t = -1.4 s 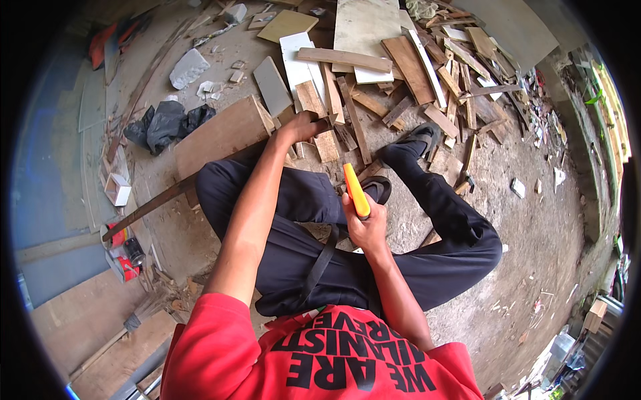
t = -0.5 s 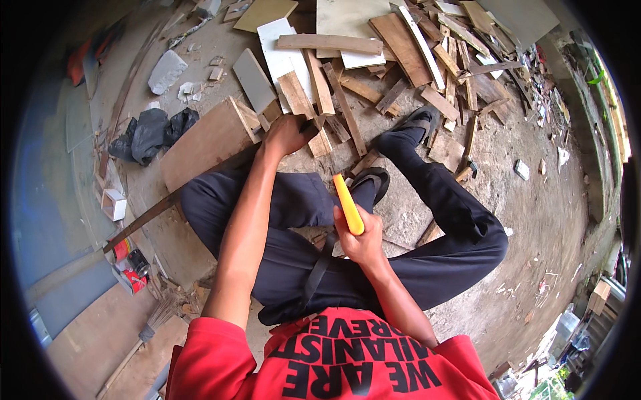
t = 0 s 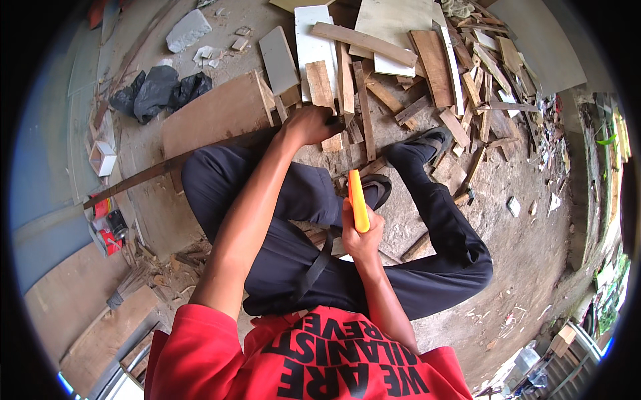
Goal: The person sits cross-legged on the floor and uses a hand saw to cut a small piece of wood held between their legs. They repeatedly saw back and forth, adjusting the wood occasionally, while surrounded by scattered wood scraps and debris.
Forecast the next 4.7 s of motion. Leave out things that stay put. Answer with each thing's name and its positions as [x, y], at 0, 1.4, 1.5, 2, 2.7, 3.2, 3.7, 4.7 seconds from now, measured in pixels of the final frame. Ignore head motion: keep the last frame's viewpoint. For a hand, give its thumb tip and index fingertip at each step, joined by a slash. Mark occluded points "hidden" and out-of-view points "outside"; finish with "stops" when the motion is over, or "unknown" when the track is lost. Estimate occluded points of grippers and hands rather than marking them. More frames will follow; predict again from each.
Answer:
hand saw with yellow-orange handle: [354, 175] [364, 213] [367, 226] [363, 206] [374, 219] [370, 229] [361, 208] [374, 247]
long dark wooden strip: [190, 157] [205, 157] [206, 158] [206, 153] [207, 151] [207, 150] [203, 153] [205, 147]
left hand: [341, 126]/[326, 119] [325, 132]/[326, 128] [324, 132]/[326, 128] [327, 130]/[327, 127] [329, 127]/[326, 125] [327, 123]/[327, 121] [324, 124]/[321, 120] [325, 118]/[321, 114]
right hand: [346, 207]/[350, 216] [359, 235]/[359, 244] [362, 249]/[360, 256] [358, 234]/[356, 242] [370, 250]/[367, 255] [364, 248]/[364, 256] [356, 240]/[357, 246] [367, 275]/[369, 284]

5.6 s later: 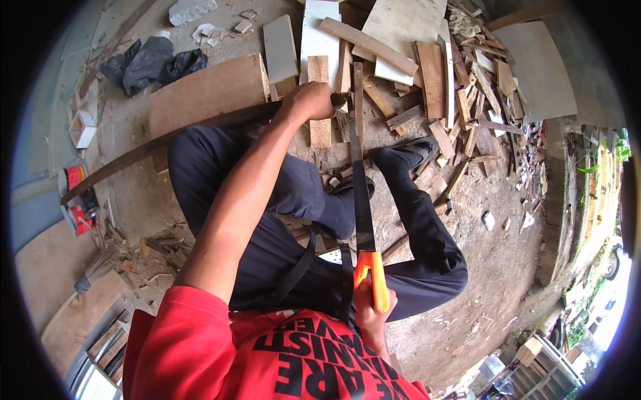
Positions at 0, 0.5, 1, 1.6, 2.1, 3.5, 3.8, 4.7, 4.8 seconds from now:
hand saw with yellow-orange handle: [369, 253] [371, 250] [372, 245] [362, 229] [357, 187] [346, 132] [401, 128] [385, 177] [386, 178]
long dark wooden strip: [195, 126] [196, 126] [196, 126] [193, 128] [190, 130] [189, 130] [189, 134] [164, 142] [165, 142]
left hand: [324, 108]/[319, 106] [324, 108]/[320, 105] [324, 110]/[319, 105] [321, 111]/[319, 112] [320, 114]/[320, 111] [318, 119]/[317, 114] [338, 124]/[323, 109] [332, 100]/[328, 96] [335, 104]/[332, 99]
right hand: [361, 282]/[363, 293] [365, 279]/[367, 289] [368, 273]/[369, 284] [358, 252]/[356, 263] [351, 220]/[349, 227] [340, 168]/[341, 175] [389, 163]/[382, 167] [375, 202]/[371, 207] [374, 202]/[371, 206]

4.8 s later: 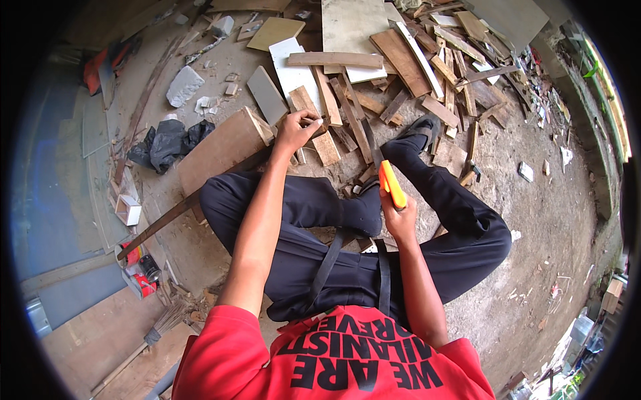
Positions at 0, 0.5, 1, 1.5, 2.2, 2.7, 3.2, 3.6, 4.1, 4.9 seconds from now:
hand saw with yellow-orange handle: [385, 164] [383, 165] [377, 164] [376, 164] [348, 170] [365, 196] [366, 197] [355, 180] [372, 183] [379, 212]
long dark wooden strip: [196, 197] [197, 195] [195, 197] [195, 198] [205, 190] [217, 186] [217, 188] [215, 184] [214, 184] [219, 182]
left hand: [320, 122]/[317, 119] [328, 120]/[322, 117] [319, 111]/[312, 123] [325, 124]/[318, 117] [307, 141]/[306, 137] [308, 133]/[313, 137] [310, 141]/[308, 139] [306, 126]/[302, 125] [305, 132]/[305, 134] [311, 140]/[311, 139]
right hand: [382, 190]/[382, 195] [381, 190]/[381, 195] [376, 188]/[380, 197] [374, 188]/[377, 195] [349, 198]/[355, 209] [366, 225]/[371, 234] [371, 229]/[375, 241] [356, 214]/[366, 228] [381, 201]/[385, 205] [388, 232]/[389, 238]

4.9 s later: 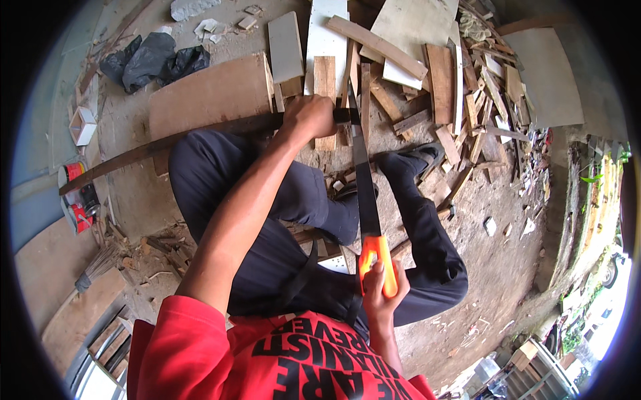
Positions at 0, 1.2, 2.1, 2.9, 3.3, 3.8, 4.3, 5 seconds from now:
hand saw with yellow-orange handle: [374, 238] [367, 213] [366, 164] [364, 211] [361, 216] [364, 193] [364, 164] [363, 234]
right hand: [377, 263]/[375, 267] [370, 238]/[367, 239] [367, 188]/[364, 196] [366, 237]/[364, 237] [363, 241]/[363, 240] [364, 217]/[366, 215] [360, 186]/[362, 193] [361, 256]/[362, 256]

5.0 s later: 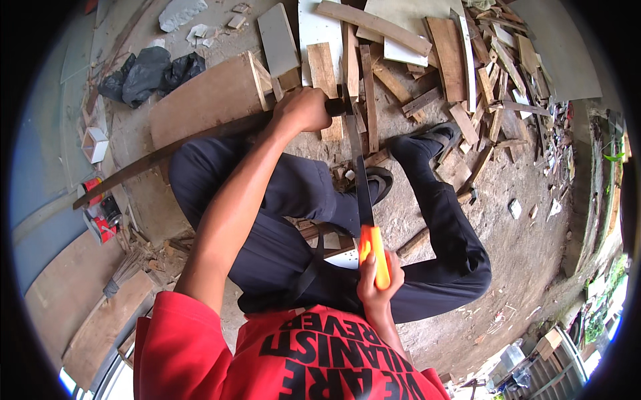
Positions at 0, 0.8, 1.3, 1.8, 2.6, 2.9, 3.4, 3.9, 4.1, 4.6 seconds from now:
hand saw with yellow-orange handle: [370, 228] [353, 96] [404, 175] [396, 168] [396, 170] [382, 180] [366, 185] [361, 187] [364, 181] [361, 215]
long dark wooden strip: [197, 137] [191, 135] [184, 145] [166, 158] [164, 160] [168, 152] [172, 144] [178, 135] [182, 132] [190, 133]
left hand: [321, 118]/[317, 108] [319, 111]/[318, 108] [340, 114]/[321, 91] [337, 84]/[328, 82] [332, 112]/[321, 96] [325, 105]/[317, 98] [324, 102]/[313, 97] [329, 103]/[319, 99] [326, 98]/[320, 90] [321, 97]/[318, 98]
right hand: [367, 251]/[370, 251] [353, 118]/[359, 131] [402, 200]/[400, 198] [392, 187]/[391, 186] [388, 187]/[389, 189] [368, 205]/[377, 202] [354, 212]/[365, 212] [348, 214]/[359, 214] [352, 208]/[363, 209] [352, 244]/[362, 245]

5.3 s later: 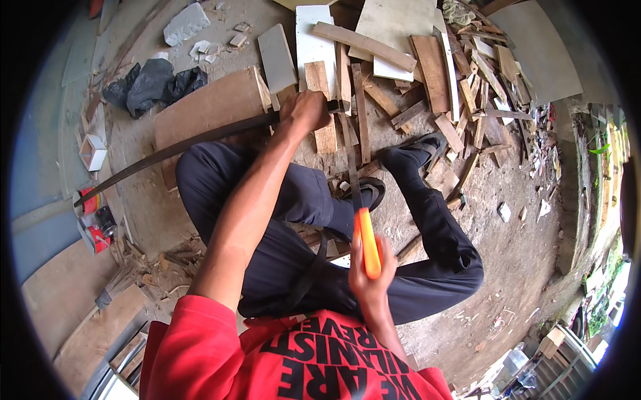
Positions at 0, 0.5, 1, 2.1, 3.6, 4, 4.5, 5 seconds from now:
hand saw with yellow-orange handle: [362, 212] [361, 224] [362, 228] [365, 225] [358, 168] [381, 189] [389, 185] [382, 182]
left hand: [318, 110]/[315, 113] [313, 109]/[311, 112] [316, 106]/[314, 112] [317, 114]/[314, 114] [319, 116]/[316, 114] [327, 128]/[321, 115] [338, 112]/[331, 105] [336, 106]/[328, 104]
right hand: [353, 236]/[364, 240] [353, 247]/[363, 248] [355, 246]/[363, 246] [357, 248]/[366, 248] [348, 193]/[359, 197] [376, 217]/[380, 218] [385, 203]/[384, 207] [378, 197]/[380, 200]

